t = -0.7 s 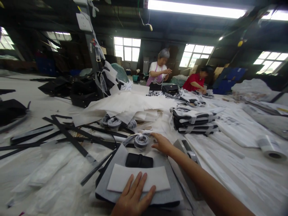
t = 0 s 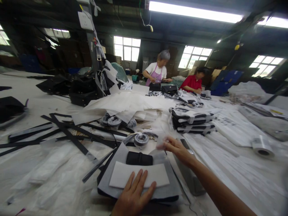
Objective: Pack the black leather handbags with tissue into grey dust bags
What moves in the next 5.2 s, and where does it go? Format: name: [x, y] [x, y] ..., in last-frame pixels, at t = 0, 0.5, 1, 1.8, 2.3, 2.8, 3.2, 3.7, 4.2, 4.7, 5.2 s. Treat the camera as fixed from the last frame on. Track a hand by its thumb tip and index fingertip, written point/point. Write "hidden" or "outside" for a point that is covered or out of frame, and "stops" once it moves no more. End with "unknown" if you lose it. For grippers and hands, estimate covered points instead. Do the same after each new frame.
translucent wrapping strip: [160, 150] [160, 165] [159, 169] [159, 176] [160, 171] [162, 172] [161, 174] [160, 174] [162, 175] [162, 177] [161, 174]
left hand: [148, 193]/[156, 183] [148, 195]/[156, 184] [143, 192]/[160, 184] [144, 193]/[160, 186] [144, 190]/[158, 184] [147, 194]/[159, 185] [149, 195]/[159, 185] [152, 201]/[162, 191] [149, 201]/[161, 193] [150, 202]/[161, 193] [154, 204]/[161, 192]
right hand: [164, 143]/[161, 146] [169, 190]/[156, 182] [165, 198]/[157, 187] outside unknown

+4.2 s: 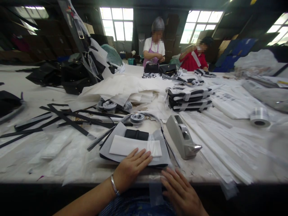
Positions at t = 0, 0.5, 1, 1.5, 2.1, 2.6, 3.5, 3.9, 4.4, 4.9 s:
left hand: [142, 164]/[153, 158] [143, 165]/[153, 158] [145, 166]/[153, 157] [144, 162]/[150, 157] [141, 161]/[148, 159] [141, 162]/[149, 159] [137, 172]/[153, 158] [134, 172]/[152, 159] [134, 170]/[152, 158] [135, 169]/[153, 159]
right hand: [167, 187]/[159, 180] [162, 197]/[152, 191] [159, 168]/[153, 170] [155, 156]/[155, 161] [154, 155]/[151, 147] [153, 153]/[151, 146] [172, 141]/[170, 137] [195, 135]/[190, 139] [209, 139]/[202, 140] [203, 159]/[198, 160]

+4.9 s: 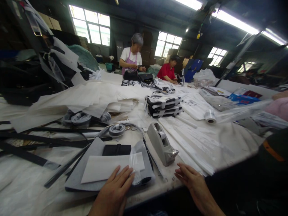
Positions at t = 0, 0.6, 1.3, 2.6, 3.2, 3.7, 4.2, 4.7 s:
black handbag with tissue and foam padding: [113, 163] [113, 163] [113, 163] [113, 163] [113, 163] [115, 163] [123, 155] [123, 151]
translucent wrapping strip: [136, 163] [137, 164] [140, 172] [139, 171] [138, 172] [137, 159] [141, 148] [141, 146]
left hand: [116, 195]/[136, 176] [117, 194]/[137, 176] [126, 190]/[135, 175] [126, 183]/[134, 178] [116, 199]/[137, 176] [94, 187]/[112, 171] [104, 178]/[117, 168] [99, 177]/[116, 166]
right hand: [180, 164]/[176, 166] [198, 182]/[185, 177] [134, 168]/[138, 163] [131, 162]/[132, 149] [133, 166]/[131, 157] [144, 177]/[131, 171] [148, 165]/[138, 159] [114, 188]/[119, 188]

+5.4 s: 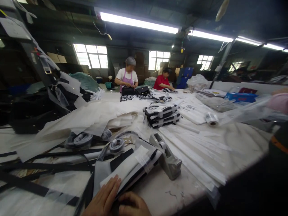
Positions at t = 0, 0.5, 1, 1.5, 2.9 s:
black handbag with tissue and foam padding: [125, 169] [125, 169] [125, 169] [125, 161] [127, 164]
translucent wrapping strip: [144, 159] [144, 159] [144, 159] [140, 145] [145, 152]
translucent wrapping strip: hidden hidden [196, 157] [161, 184] hidden
right hand: [121, 212]/[121, 205] [201, 160]/[198, 156] [202, 153]/[200, 156] [146, 196]/[142, 195] [116, 195]/[106, 189]

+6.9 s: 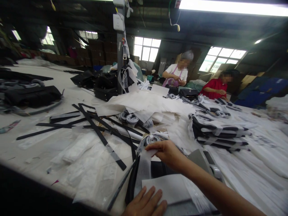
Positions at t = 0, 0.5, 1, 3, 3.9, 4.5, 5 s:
translucent wrapping strip: [147, 160] [151, 178] [153, 181] [158, 205] [157, 203] [155, 184] [154, 183]
left hand: [160, 211]/[165, 203] [160, 214]/[162, 211] [155, 214]/[157, 207] [152, 204]/[160, 196] [153, 206]/[159, 195] [151, 205]/[157, 192] [158, 200]/[157, 196]
right hand: [148, 152]/[145, 150] [158, 202]/[149, 193] [161, 207]/[152, 198] outside outside [165, 193]/[162, 201] [161, 195]/[163, 199]

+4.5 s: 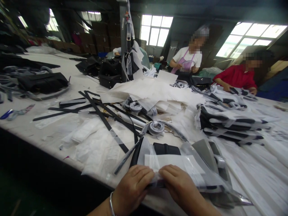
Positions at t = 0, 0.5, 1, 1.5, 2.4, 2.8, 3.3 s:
left hand: [149, 184]/[156, 174] [157, 181]/[155, 177] [153, 176]/[154, 178] [148, 173]/[150, 154] [149, 189]/[160, 180] [155, 195]/[161, 182] [154, 194]/[160, 180]
right hand: [164, 176]/[160, 182] [160, 178]/[161, 181] [159, 175]/[160, 176] [159, 176]/[158, 169] [160, 172]/[156, 164] [183, 165]/[178, 157] [243, 183]/[229, 181]

